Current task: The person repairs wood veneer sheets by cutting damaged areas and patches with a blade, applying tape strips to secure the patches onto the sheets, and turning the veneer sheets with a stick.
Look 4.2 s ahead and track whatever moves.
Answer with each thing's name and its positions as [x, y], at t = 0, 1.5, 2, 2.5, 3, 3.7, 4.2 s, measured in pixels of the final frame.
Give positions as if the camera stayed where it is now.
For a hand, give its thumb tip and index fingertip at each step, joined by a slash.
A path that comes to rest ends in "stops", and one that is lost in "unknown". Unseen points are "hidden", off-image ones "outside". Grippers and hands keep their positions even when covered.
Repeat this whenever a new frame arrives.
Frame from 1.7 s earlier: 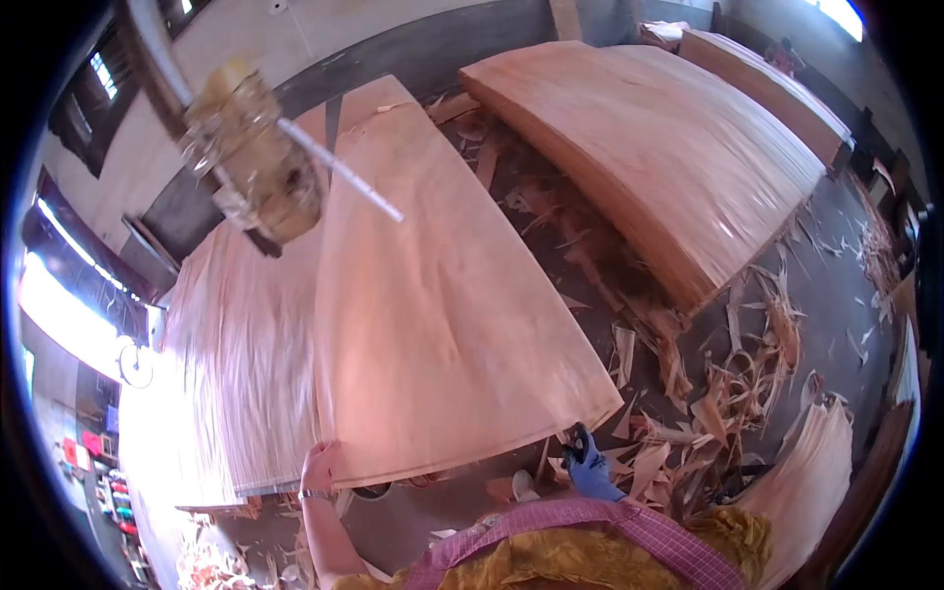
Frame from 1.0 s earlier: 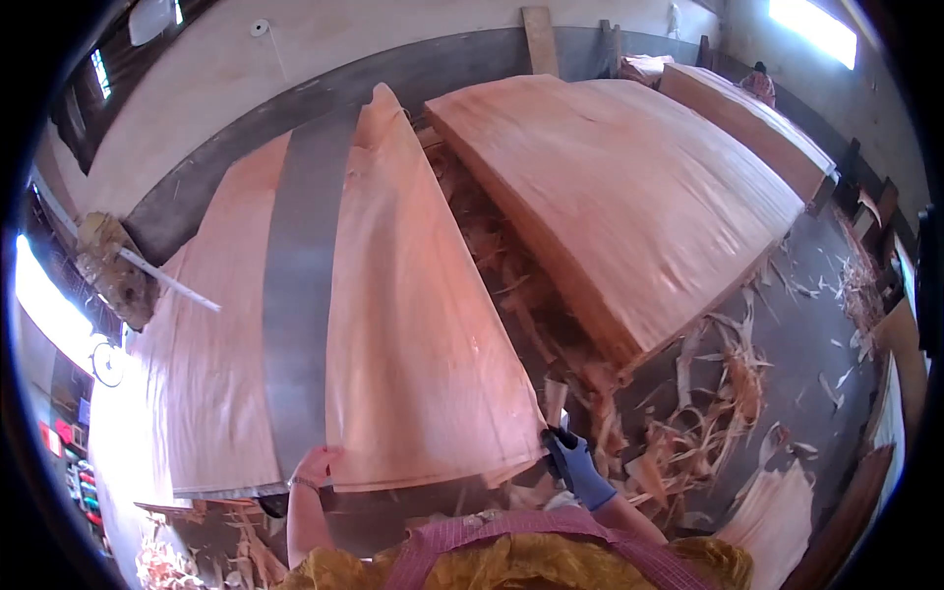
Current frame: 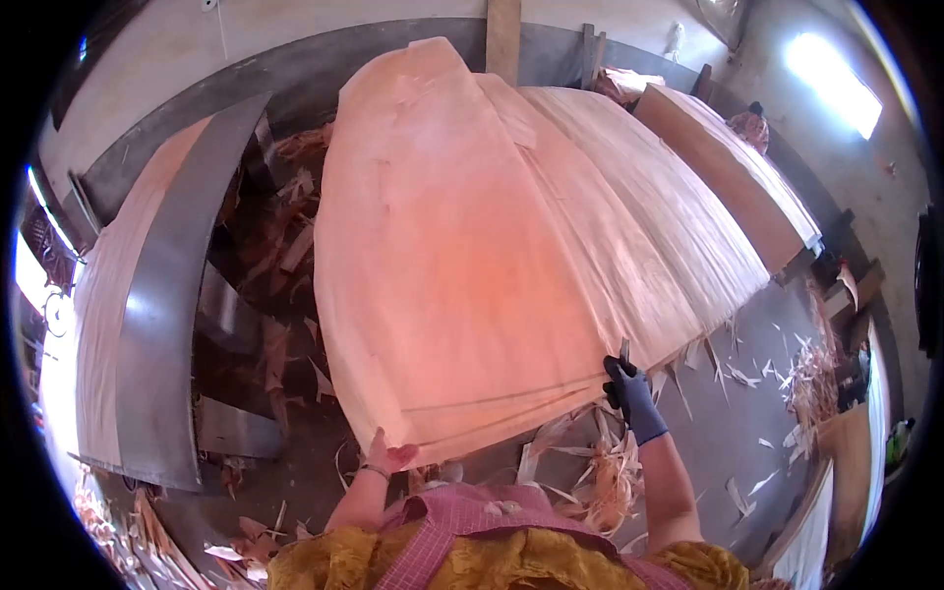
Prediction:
large veneer sheet: [450, 265] [495, 268] [497, 275] [491, 275] [492, 303] [501, 337] [512, 343]
utility knife: [624, 354] [632, 347] [635, 346] [632, 363] [628, 362] [621, 373] [621, 373]
left hand: [375, 424]/[402, 439] [436, 433]/[435, 434] [440, 436]/[436, 439] [434, 437]/[434, 441] [433, 438]/[430, 440] [427, 453]/[426, 454] [424, 453]/[424, 454]
right hand: [611, 362]/[607, 364] [623, 348]/[623, 353] [626, 343]/[626, 351] [623, 361]/[621, 368] [623, 359]/[618, 361] [614, 373]/[616, 364] [612, 376]/[614, 366]

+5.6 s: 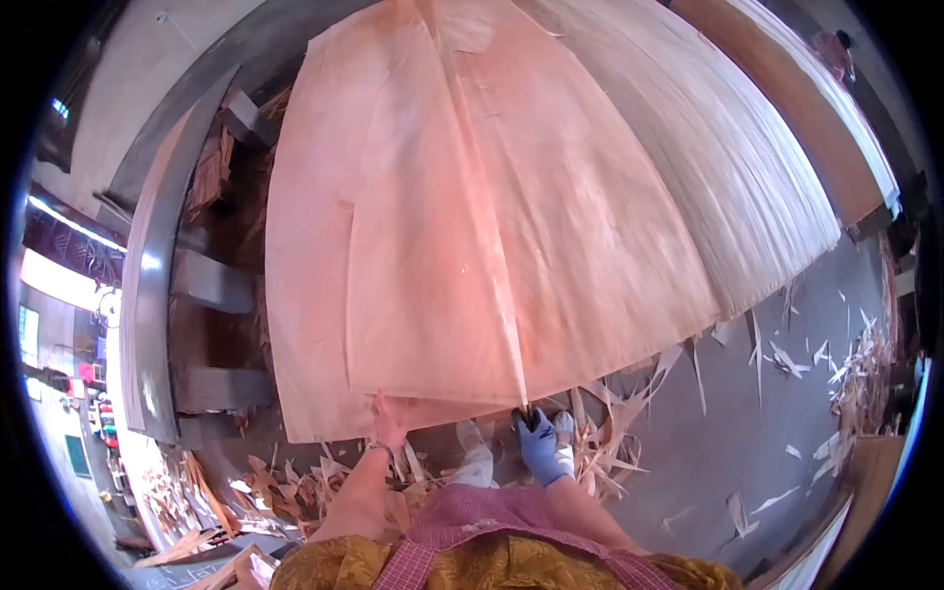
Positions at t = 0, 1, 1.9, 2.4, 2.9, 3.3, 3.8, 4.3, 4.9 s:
large veneer sheet: [457, 229] [465, 203] stops
bamboo stick: hidden [724, 320] [588, 245] [669, 242] [706, 297] [691, 291] [689, 290] [710, 253] [472, 369]
utility knife: [529, 417] [745, 367] [635, 437] [696, 424] hidden hidden hidden hidden [628, 467]
left hand: [401, 421]/[379, 388] [432, 455]/[422, 429] [398, 503]/[388, 488] [462, 502]/[447, 484] [509, 508]/[493, 489] [561, 486]/[548, 467] [555, 488]/[540, 467] [538, 499]/[523, 481] [480, 540]/[470, 527]
right hand: [515, 416]/[520, 412] [741, 361]/[745, 367] [623, 435]/[622, 439] [688, 424]/[687, 426] [727, 501]/[728, 506] [724, 535]/[725, 540] [718, 525]/[722, 526] [725, 484]/[726, 489] [623, 478]/[626, 471]

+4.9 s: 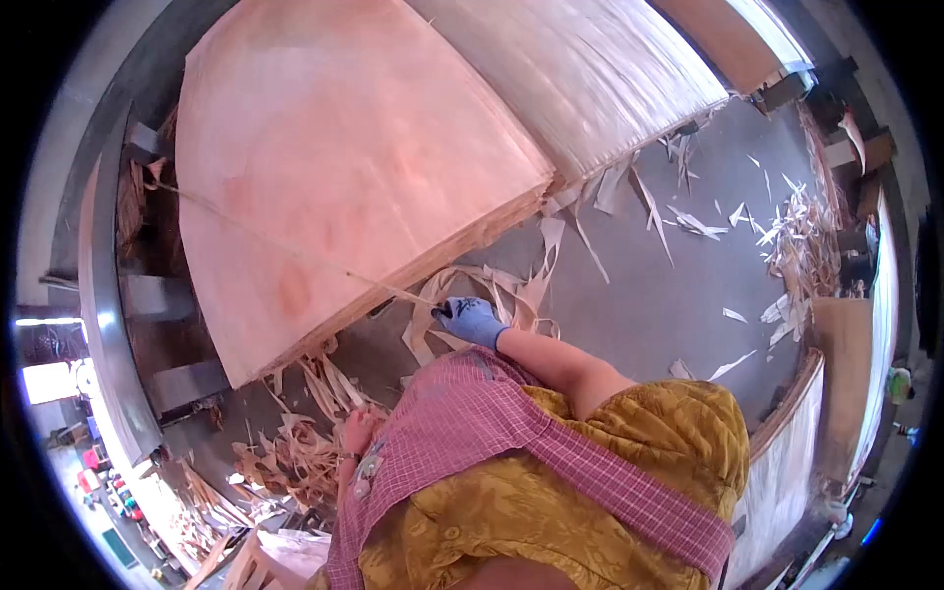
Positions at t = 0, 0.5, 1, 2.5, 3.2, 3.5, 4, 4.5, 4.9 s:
bamboo stick: [288, 248] [231, 280] [221, 304] [118, 447] [101, 433] [100, 430] [107, 435] [115, 441] [121, 445]
utility knife: [444, 308] [379, 355] [267, 354] [131, 447] [133, 445] [120, 448] [110, 452] [112, 465] [129, 463]
veneer sheet with knot hole: [77, 288] [77, 288] [77, 288] [77, 288] [123, 382] [115, 398] [113, 397] [110, 401] [118, 396]
left hand: [373, 417]/[366, 409] [329, 446]/[327, 443] [272, 467]/[272, 462] [137, 480]/[141, 481] [128, 478]/[131, 481] [125, 472]/[127, 475] [132, 469]/[133, 467] stops
right hand: [437, 317]/[448, 315] [368, 361]/[382, 356] [259, 354]/[271, 362] [133, 452]/[128, 438] [133, 447]/[130, 441] [120, 451]/[118, 442] [111, 455]/[108, 447] [112, 466]/[111, 460] [129, 463]/[130, 460]

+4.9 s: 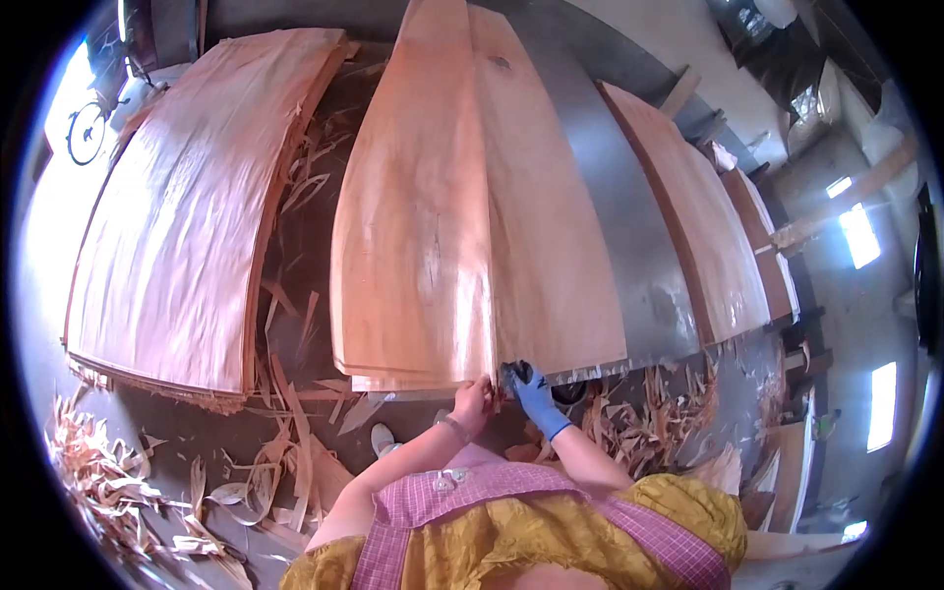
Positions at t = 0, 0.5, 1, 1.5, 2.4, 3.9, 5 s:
bamboo stick: [493, 317] [491, 381] hidden hidden hidden hidden hidden
utility knife: [518, 372] [684, 353] [828, 257] [794, 253] [764, 245] [762, 339] [744, 266]
veneer sheet with knot hole: [472, 229] [493, 186] stops
white perforated tape strip: hidden hidden hidden hidden [757, 254] [754, 359] [743, 267]
left hand: [485, 378]/[490, 384] [477, 429]/[475, 426] [657, 354]/[653, 356] [690, 343]/[685, 342] [771, 255]/[755, 237] [760, 321]/[754, 324] [744, 264]/[742, 264]
right hand: [509, 373]/[515, 367] [679, 349]/[684, 347] [826, 250]/[822, 244] [794, 251]/[787, 242] [763, 249]/[755, 246] [760, 337]/[761, 325] [743, 268]/[740, 257]

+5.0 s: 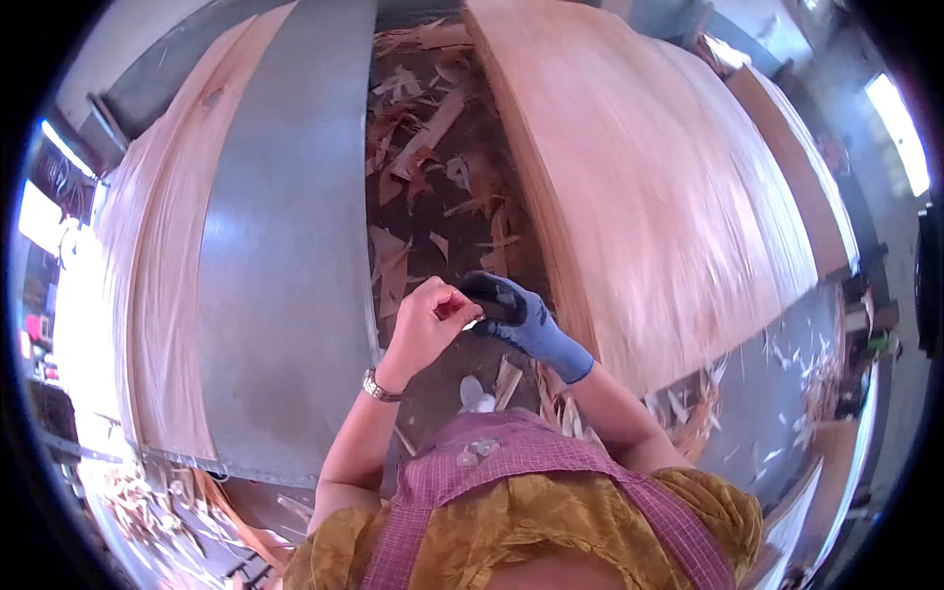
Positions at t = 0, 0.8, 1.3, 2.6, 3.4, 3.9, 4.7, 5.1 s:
utility knife: [496, 308] [451, 36] outside [428, 54] outside outside [290, 34] [263, 39]
white perforated tape strip: [474, 322] outside [312, 51] stops
veneer offcut piece: [428, 136] [428, 136] [428, 136] [416, 60] outside outside [275, 42] [263, 71]
left hand: [473, 311]/[466, 309] [370, 67]/[372, 72] [367, 37]/[362, 37] [359, 45]/[348, 43] outside outside [255, 13]/[242, 23] [257, 76]/[255, 83]
right hand: [479, 322]/[478, 281] outside outside [424, 55]/[423, 54] outside outside [291, 35]/[282, 37] [266, 37]/[265, 41]

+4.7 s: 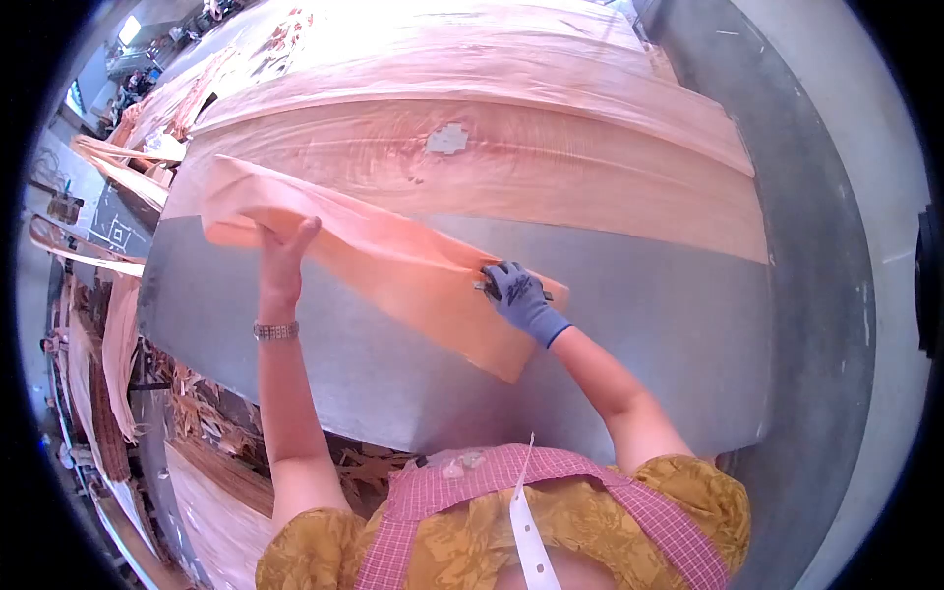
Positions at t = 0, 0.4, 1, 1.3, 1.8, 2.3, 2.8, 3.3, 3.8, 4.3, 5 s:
utility knife: [491, 288] [527, 209] [480, 129] [505, 123] [481, 167] [490, 132] [395, 129] [412, 158] [461, 173] [541, 126] [453, 116]
veneer offcut piece: [391, 265] [425, 240] [428, 130] [432, 119] [426, 139] [435, 155] stops
left hand: [311, 215]/[286, 192] [352, 239]/[345, 236] [379, 148]/[371, 148] [374, 125]/[365, 125] [355, 145]/[335, 141] [425, 142]/[407, 126] [379, 138]/[373, 127] [378, 140]/[378, 129] [424, 142]/[412, 131] [421, 141]/[409, 130] [424, 141]/[423, 128]
right hand: [483, 291]/[486, 266] [520, 219]/[522, 216] [476, 142]/[480, 109] [505, 126]/[503, 116] [484, 163]/[476, 157] [486, 141]/[489, 130] [401, 134]/[407, 130] [421, 176]/[420, 164] [472, 175]/[477, 172] [543, 130]/[543, 129] [460, 113]/[462, 111]

